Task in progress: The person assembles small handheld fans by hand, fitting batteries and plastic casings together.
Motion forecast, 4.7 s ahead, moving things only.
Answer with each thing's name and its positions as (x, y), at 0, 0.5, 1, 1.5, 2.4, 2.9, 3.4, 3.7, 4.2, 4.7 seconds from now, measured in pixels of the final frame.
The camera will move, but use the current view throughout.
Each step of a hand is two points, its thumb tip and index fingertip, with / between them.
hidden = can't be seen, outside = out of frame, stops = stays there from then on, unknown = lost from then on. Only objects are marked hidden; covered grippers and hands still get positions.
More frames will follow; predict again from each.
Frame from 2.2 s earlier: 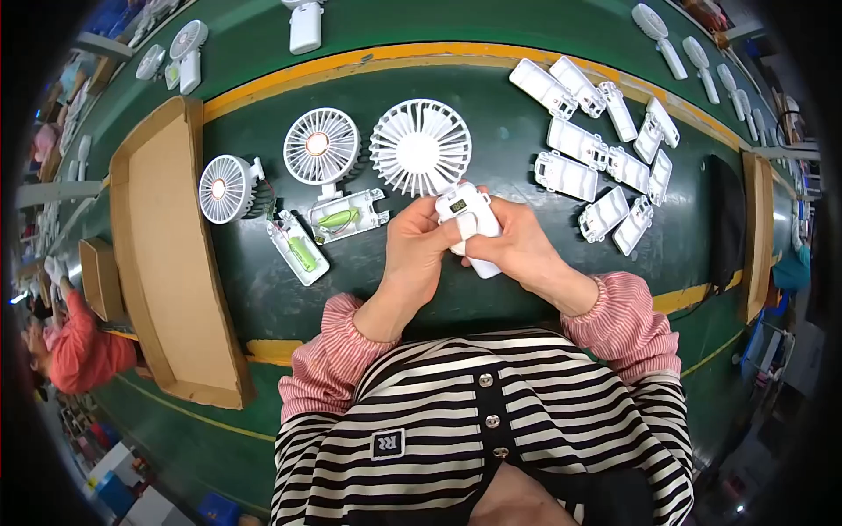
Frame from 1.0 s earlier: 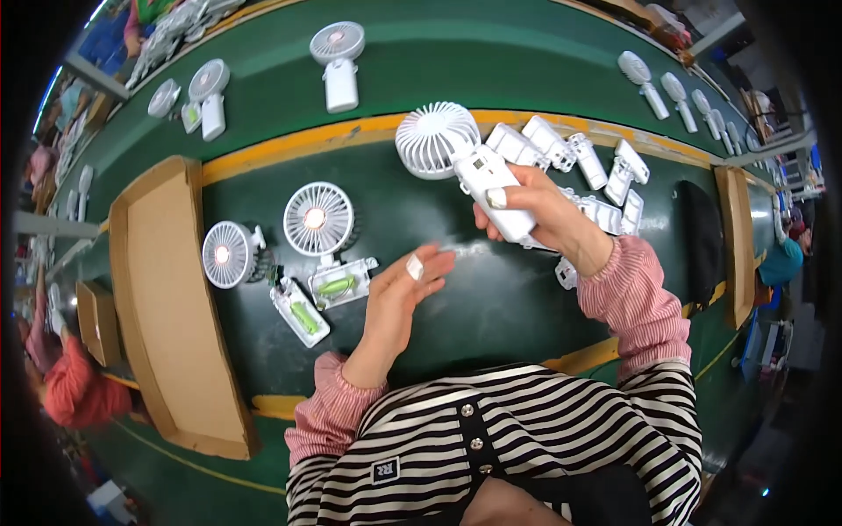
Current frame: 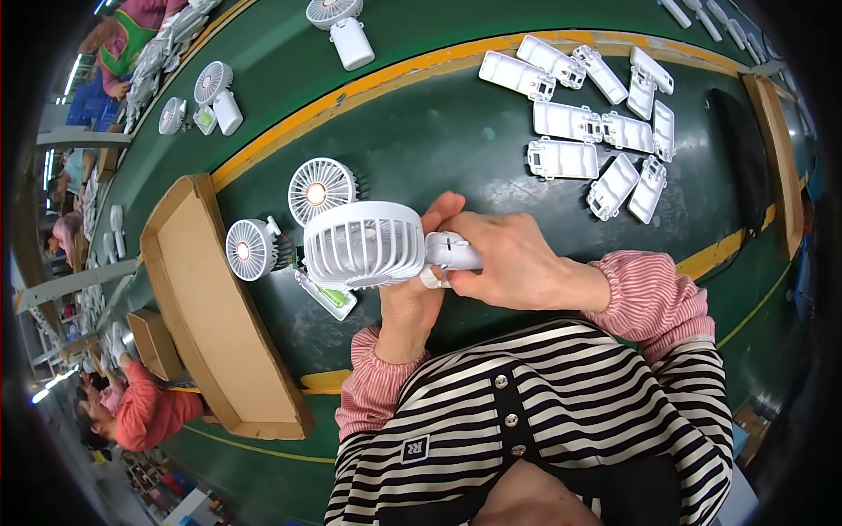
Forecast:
white handheld fan: (392, 246) (404, 221) (432, 184) (427, 194) (422, 190) (436, 197) (440, 212) stops
white plastic handle cover: (454, 251) (460, 238) (492, 236) (484, 243) (471, 234) (498, 234) (492, 196) (490, 195) (485, 178) (485, 178)
left hand: (447, 277)/(433, 209) (447, 244)/(446, 210) (377, 240)/(444, 201) (458, 240)/(457, 195) (457, 230)/(447, 195) (464, 240)/(463, 202) (436, 237)/(464, 220) (429, 229)/(460, 220) (450, 227)/(463, 223) (455, 234)/(466, 228)
right hand: (457, 272)/(461, 245) (452, 256)/(460, 235) (484, 209)/(452, 240) (474, 201)/(446, 242) (470, 254)/(479, 237) (498, 263)/(502, 242) (511, 224)/(504, 196) (503, 218)/(492, 202) (479, 233)/(476, 225) (481, 235)/(472, 227)

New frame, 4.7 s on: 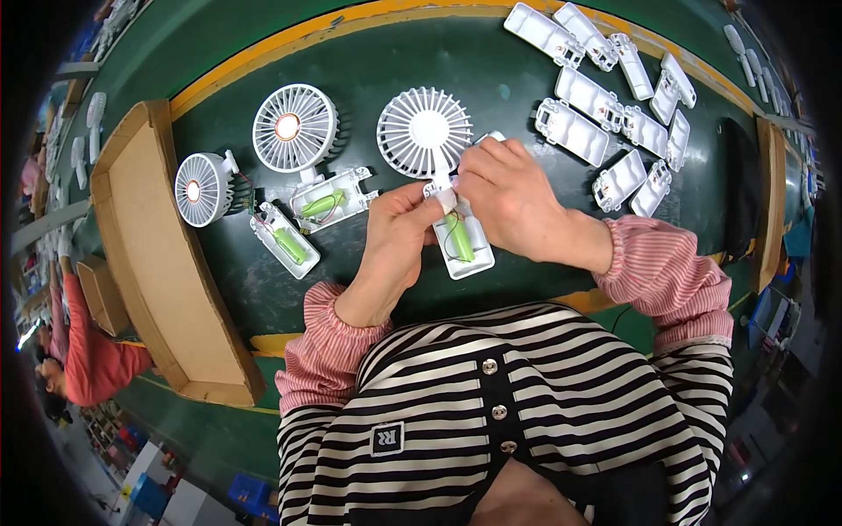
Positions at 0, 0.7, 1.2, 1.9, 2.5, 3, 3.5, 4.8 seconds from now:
white plastic handle cover: (493, 139) (493, 139) (493, 139) (516, 172) (463, 221) (460, 218) stops
left hand: (446, 196)/(458, 191) (442, 194)/(455, 181) (447, 195)/(457, 182) (447, 200)/(459, 184) (409, 180)/(445, 173) (407, 176)/(450, 175) (445, 182)/(458, 184) (442, 176)/(453, 174)
right hand: (475, 202)/(468, 192) (470, 244)/(486, 179) (469, 229)/(475, 159) (523, 212)/(541, 161) (484, 258)/(480, 203) (479, 259)/(479, 201) (478, 259)/(478, 206) (464, 257)/(489, 183)

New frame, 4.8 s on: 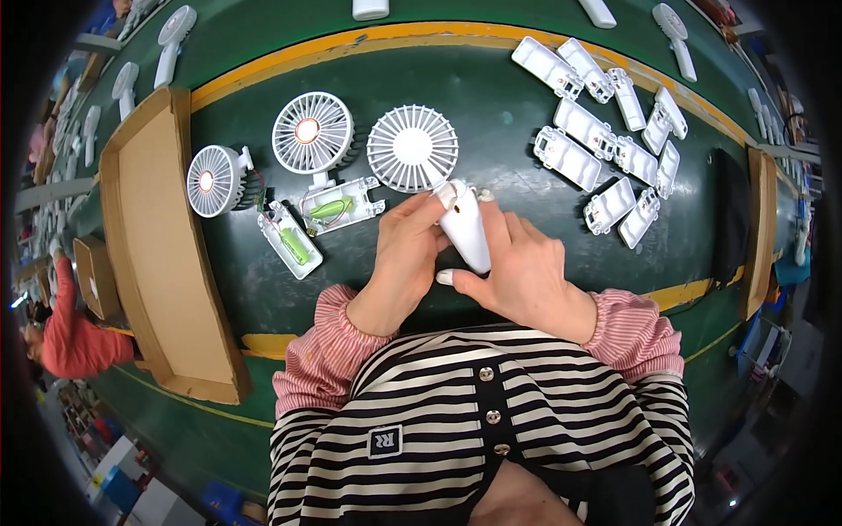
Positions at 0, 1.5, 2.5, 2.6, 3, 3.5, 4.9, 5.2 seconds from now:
white handheld fan: (430, 178) (432, 179) (432, 160) (431, 156) (426, 150) (581, 10) outside outside
white plastic handle cover: (464, 227) (464, 227) (468, 213) (467, 209) (464, 207) (608, 60) (592, 3) (592, 3)
round white fan head: (313, 133) (313, 133) (313, 133) (313, 133) (313, 133) (313, 133) (300, 131) (359, 127)
left hand: (445, 190)/(455, 190) (447, 192)/(455, 194) (448, 184)/(461, 180) (452, 185)/(462, 173) (455, 194)/(457, 168) (500, 267)/(528, 208) (252, 263)/(222, 244) (273, 211)/(224, 195)
right hand: (461, 269)/(488, 199) (462, 255)/(482, 214) (446, 224)/(447, 216) (451, 222)/(447, 208) (454, 223)/(445, 205) (596, 82)/(596, 60) (312, 157)/(307, 80) (370, 163)/(367, 77)

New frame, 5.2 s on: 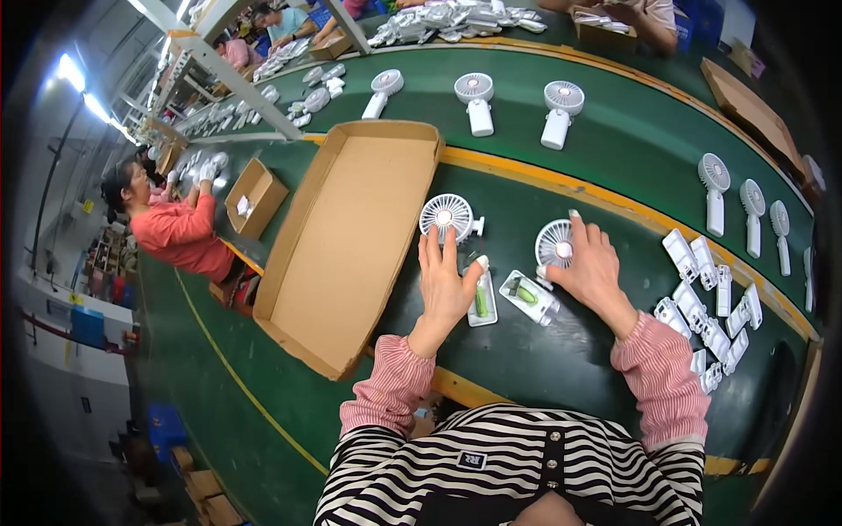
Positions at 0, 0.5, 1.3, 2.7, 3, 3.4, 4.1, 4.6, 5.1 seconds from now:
round white fan head: (560, 246) (636, 277) (616, 344) (631, 319) (651, 290) (632, 291) (613, 291) (586, 253) (610, 279)
white casing with green battery: (529, 297) (566, 291) (546, 301) (529, 311) (543, 346) (553, 346) (570, 347) (558, 323) (562, 350)
round white fan head: (446, 218) (473, 158) stops
white casing with green battery: (482, 295) (475, 242) stops
left hand: (476, 265)/(451, 232) (472, 193)/(476, 161) (558, 314)/(561, 301) (537, 325)/(539, 305) (562, 316)/(572, 324) (574, 342)/(579, 321) (598, 326)/(595, 330) (569, 282)/(576, 295) (585, 314)/(588, 321)
right hand: (555, 273)/(578, 216) (633, 291)/(660, 253) (629, 369)/(631, 355) (631, 345)/(658, 289) (675, 292)/(675, 269) (661, 264)/(648, 256) (625, 256)/(619, 257) (605, 335)/(612, 319) (589, 326)/(594, 309)

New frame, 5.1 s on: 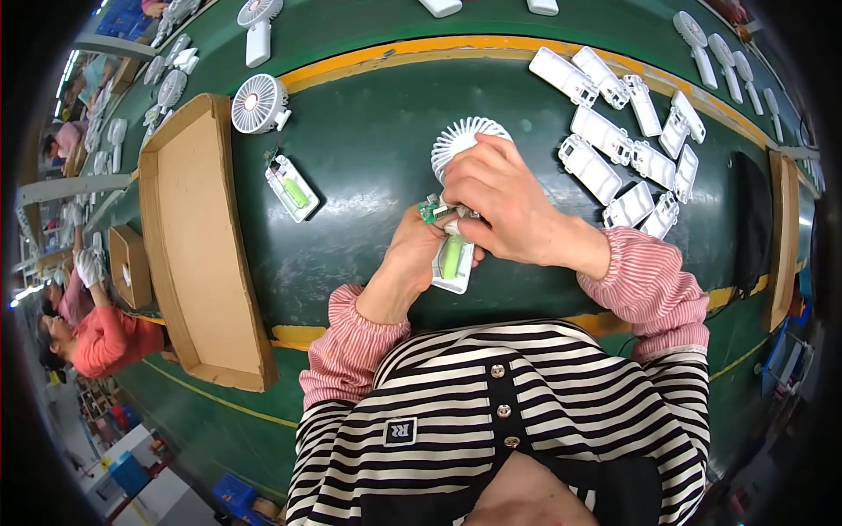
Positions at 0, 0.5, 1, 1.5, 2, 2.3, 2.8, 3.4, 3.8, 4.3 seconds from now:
round white fan head: (470, 147) (463, 150) (437, 138) (440, 141) (449, 145) (448, 145) (448, 145) (449, 151) stops
white casing with green battery: (454, 254) (451, 253) (457, 228) (464, 230) (467, 234) (466, 235) (469, 234) (471, 238) stops
left hand: (459, 203)/(468, 208) (457, 207)/(470, 210) (427, 182)/(451, 176) (439, 182)/(461, 179) (436, 179)/(465, 175) (437, 179)/(466, 175) (439, 181)/(467, 181) (447, 194)/(463, 196) (463, 212)/(471, 206) (465, 209)/(474, 205)
right hand: (467, 220)/(457, 200) (465, 220)/(459, 206) (474, 226)/(477, 218) (485, 211)/(483, 208) (492, 190)/(481, 181) (489, 191)/(479, 184) (491, 202)/(483, 191) (485, 222)/(485, 209) (488, 227)/(482, 212) (492, 217)/(486, 209)

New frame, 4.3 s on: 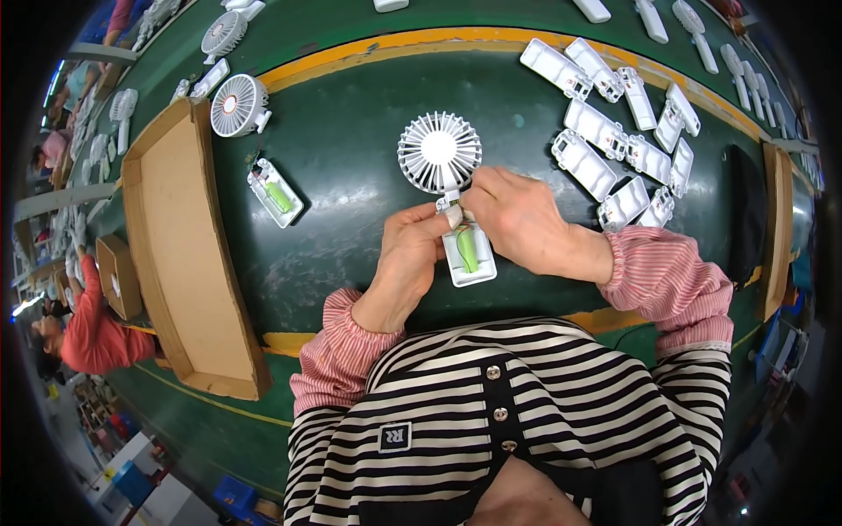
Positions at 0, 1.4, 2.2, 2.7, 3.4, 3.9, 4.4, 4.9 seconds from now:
round white fan head: (439, 153) (412, 147) (414, 154) (428, 161) (430, 158) (427, 159) (421, 158) (420, 154)
white casing with green battery: (466, 243) (452, 232) (459, 235) (473, 241) (460, 241) (463, 238) (467, 244) (470, 243)
white plastic handle cover: (555, 68) (555, 68) (508, 174) (514, 200) (467, 235) (468, 234) (472, 241) (474, 242)
left hand: (454, 209)/(464, 204) (431, 194)/(438, 187) (437, 203)/(449, 196) (451, 212)/(466, 205) (426, 192)/(459, 193) (455, 197)/(468, 204) (449, 196)/(463, 200) (447, 201)/(463, 199)
right hand: (483, 217)/(477, 208) (475, 281)/(454, 228) (525, 197)/(537, 151) (531, 232)/(540, 189) (478, 268)/(483, 216) (479, 267)/(480, 221) (476, 263)/(495, 213) (465, 240)/(466, 249)

